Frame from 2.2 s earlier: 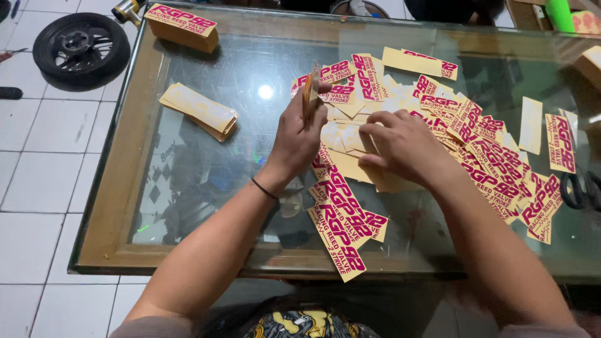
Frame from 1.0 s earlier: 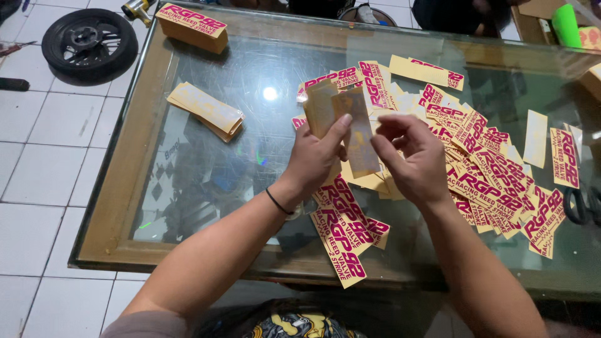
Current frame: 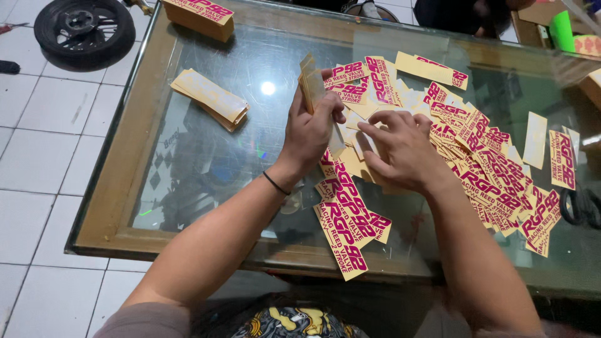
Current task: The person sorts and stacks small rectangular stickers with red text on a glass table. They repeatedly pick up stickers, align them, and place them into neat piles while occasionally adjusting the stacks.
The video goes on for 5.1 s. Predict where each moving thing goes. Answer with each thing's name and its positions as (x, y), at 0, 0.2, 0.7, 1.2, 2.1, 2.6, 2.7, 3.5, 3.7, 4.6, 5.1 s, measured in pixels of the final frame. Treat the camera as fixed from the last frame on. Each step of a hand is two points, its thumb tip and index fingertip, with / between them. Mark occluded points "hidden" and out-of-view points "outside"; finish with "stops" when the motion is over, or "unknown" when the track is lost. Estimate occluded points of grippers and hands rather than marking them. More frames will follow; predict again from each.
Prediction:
bundle of yellow-backed stickers: (314, 92) (315, 91) (317, 92) (337, 122) (313, 91) (315, 90) (322, 93) (326, 98) (322, 103) (333, 103) (313, 90)
white-print yellow sticker: (368, 145) (367, 145) (374, 137) (377, 115) hidden hidden hidden hidden hidden hidden hidden
white-print yellow sticker: hidden hidden hidden hidden (398, 135) (390, 127) (394, 123) (343, 118) hidden hidden hidden
white-print yellow sticker: hidden hidden hidden hidden hidden hidden hidden hidden hidden (376, 123) (339, 109)
left hand: (331, 96)/(331, 71) (330, 95)/(330, 71) (331, 95)/(333, 72) (341, 92)/(371, 100) (328, 92)/(332, 85) (330, 92)/(336, 85) (346, 94)/(349, 95) (350, 92)/(354, 96) (329, 94)/(340, 81) (363, 114)/(363, 117) (331, 92)/(335, 81)
right hand: (364, 155)/(357, 129) (365, 163)/(359, 140) (371, 152)/(368, 125) (367, 134)/(390, 99) (382, 138)/(392, 111) (393, 145)/(402, 112) (392, 142)/(409, 105) (402, 123)/(397, 128) (380, 146)/(401, 121) (376, 158)/(399, 122) (395, 146)/(391, 122)

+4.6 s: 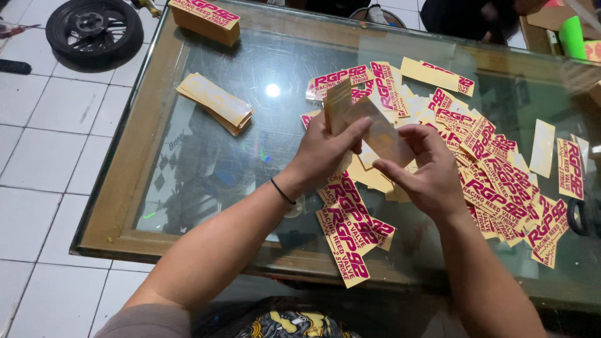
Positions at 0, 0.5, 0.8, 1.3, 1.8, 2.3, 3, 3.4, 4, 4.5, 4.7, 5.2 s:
bundle of yellow-backed stickers: (337, 111) (317, 97) (314, 99) (344, 115) (356, 127) (316, 97) (332, 98) (358, 119) (334, 99) (335, 100) (339, 102) (364, 143)
white-print yellow sticker: (379, 131) (343, 117) hidden hidden hidden hidden hidden hidden hidden hidden hidden hidden
white-print yellow sticker: hidden hidden (387, 154) (440, 119) (382, 141) (332, 105) hidden hidden hidden hidden hidden hidden
white-print yellow sticker: hidden hidden hidden hidden hidden hidden hidden hidden (372, 151) (373, 151) (407, 129) (376, 158)
left hand: (367, 122)/(367, 125) (335, 99)/(339, 89) (326, 92)/(337, 89) (369, 119)/(361, 130) (385, 139)/(382, 141) (339, 93)/(345, 77) (347, 105)/(355, 93) (380, 123)/(370, 143) (346, 108)/(347, 102) (346, 112)/(347, 101) (354, 109)/(359, 93) (390, 142)/(389, 140)
right hand: (379, 166)/(403, 130) (399, 154)/(395, 130) (386, 171)/(384, 128) (431, 130)/(439, 107) (388, 145)/(388, 149) (393, 144)/(397, 121) (382, 132)/(390, 129) (414, 125)/(404, 131) (359, 155)/(365, 137) (367, 147)/(382, 142) (435, 116)/(426, 123) (393, 134)/(380, 155)

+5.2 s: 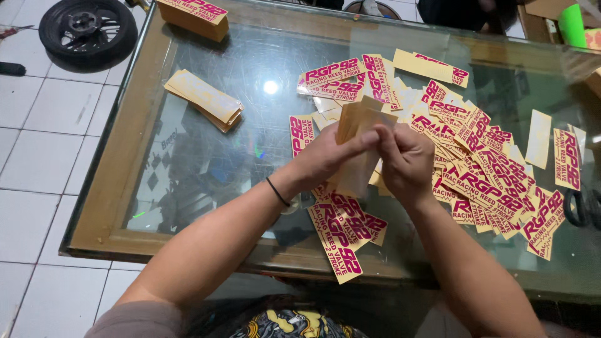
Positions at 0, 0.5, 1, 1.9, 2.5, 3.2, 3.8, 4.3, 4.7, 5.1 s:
bundle of yellow-backed stickers: (353, 136) (290, 85) (296, 80) (309, 86) (320, 97) (328, 104) (300, 87) (303, 89) (333, 118) (310, 92)
white-print yellow sticker: hidden hidden (391, 142) (394, 145) (395, 123) (359, 115) hidden hidden hidden hidden
white-print yellow sticker: hidden hidden hidden hidden hidden hidden (374, 140) (368, 117) (406, 117) (337, 117)
left hand: (378, 135)/(380, 133) (308, 80)/(325, 90) (313, 82)/(319, 75) (322, 92)/(330, 80) (334, 101)/(340, 86) (352, 112)/(351, 121) (316, 84)/(318, 80) (317, 86)/(318, 71) (349, 103)/(363, 101) (327, 84)/(338, 81)
right hand: (383, 127)/(372, 149) (363, 151)/(370, 118) (371, 154)/(379, 129) (377, 143)/(381, 132) (411, 112)/(408, 115) (374, 137)/(372, 135) (356, 149)/(364, 126) (372, 118)/(377, 119) (425, 111)/(414, 112) (403, 104)/(401, 100)

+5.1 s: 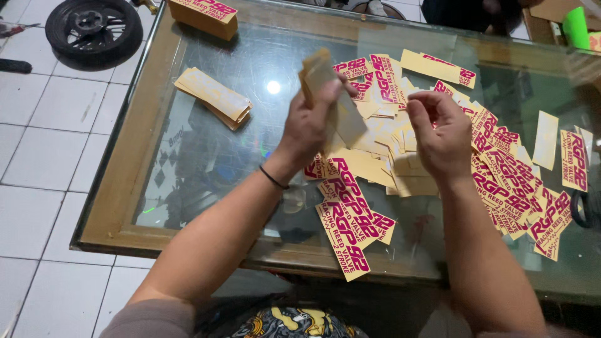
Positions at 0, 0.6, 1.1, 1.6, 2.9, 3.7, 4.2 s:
bundle of yellow-backed stickers: (319, 89) (314, 89) (358, 111) (312, 89) (319, 91) stops
white-print yellow sticker: hidden (371, 141) (376, 133) (323, 94) hidden hidden hidden
white-print yellow sticker: hidden hidden hidden (365, 165) (370, 149) (387, 136) (400, 126)
left hand: (337, 82)/(348, 79) (324, 77)/(333, 72) (384, 123)/(383, 120) (330, 87)/(331, 70) (329, 89)/(329, 70) (329, 90)/(329, 70) (330, 86)/(334, 70)
right hand: (411, 102)/(409, 99) (366, 133)/(369, 132) (407, 112)/(401, 113) (362, 184)/(356, 153) (350, 151)/(367, 135) (345, 141)/(358, 140) (411, 108)/(404, 111)

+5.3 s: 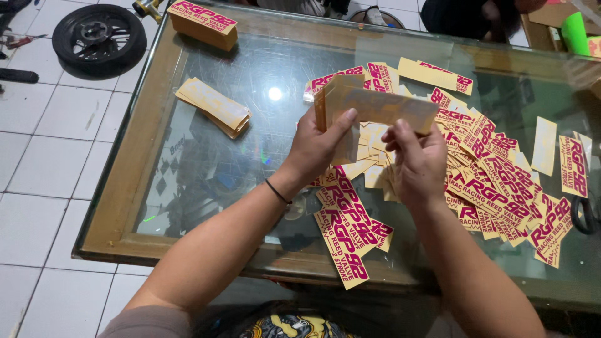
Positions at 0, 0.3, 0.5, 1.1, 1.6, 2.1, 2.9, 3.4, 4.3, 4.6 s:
bundle of yellow-backed stickers: (336, 111) (328, 109) (328, 107) (297, 93) (304, 93) (306, 93) (321, 99) (312, 96) (368, 122) (354, 113)
white-print yellow sticker: (390, 110) (369, 115) (356, 116) hidden hidden hidden hidden hidden hidden hidden
fanned bunch of yellow stickers: hidden hidden hidden hidden (391, 160) (380, 160) (430, 90) (486, 79) (421, 98) (380, 89)
left hand: (351, 109)/(351, 108) (349, 103)/(346, 98) (358, 106)/(351, 97) (326, 93)/(321, 86) (327, 97)/(320, 91) (327, 98)/(322, 91) (334, 106)/(330, 95) (325, 98)/(325, 89) (388, 134)/(380, 115) (394, 124)/(365, 97)
right hand: (401, 124)/(403, 120) (396, 130)/(399, 115) (370, 138)/(371, 137) (367, 155)/(376, 120) (371, 155)/(384, 127) (370, 136)/(380, 133) (451, 93)/(447, 109) (520, 70)/(506, 61) (387, 101)/(401, 112) (381, 126)/(379, 112)

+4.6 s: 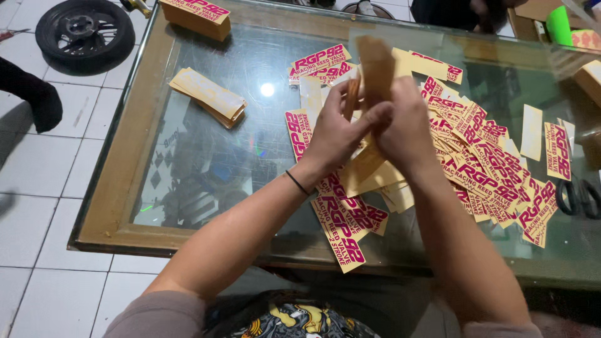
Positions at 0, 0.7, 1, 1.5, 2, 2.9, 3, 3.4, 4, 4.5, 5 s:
bundle of yellow-backed stickers: (352, 99) (320, 93) (307, 85) (289, 80) (270, 82) (329, 106) (324, 97) (323, 93) (349, 117) (326, 99) (317, 92)
white-print yellow sticker: hidden (326, 183) (326, 183) (323, 182) (377, 125) hidden hidden hidden hidden hidden hidden
pale white-faced sticker: (532, 131) (532, 131) (532, 131) (532, 131) (532, 131) (532, 131) (532, 131) (530, 98) (539, 88) stops
plain yellow-backed sticker: hidden hidden hidden hidden (372, 178) (372, 178) (372, 178) (372, 178) (372, 178) (362, 156) (395, 107)
left hand: (392, 107)/(362, 84) (325, 74)/(340, 85) (326, 72)/(335, 91) (323, 67)/(288, 49) (281, 59)/(281, 49) (355, 113)/(347, 95) (345, 106)/(339, 88) (345, 95)/(343, 88) (372, 133)/(374, 121) (355, 104)/(348, 94) (344, 92)/(343, 90)
right hand: (378, 113)/(376, 99) (336, 146)/(344, 110) (346, 178)/(343, 157) (332, 187)/(324, 170) (396, 127)/(384, 131) (373, 161)/(398, 115) (458, 118)/(482, 104) (509, 109)/(535, 101) (386, 128)/(371, 78) (376, 169)/(374, 141) (409, 126)/(402, 124)

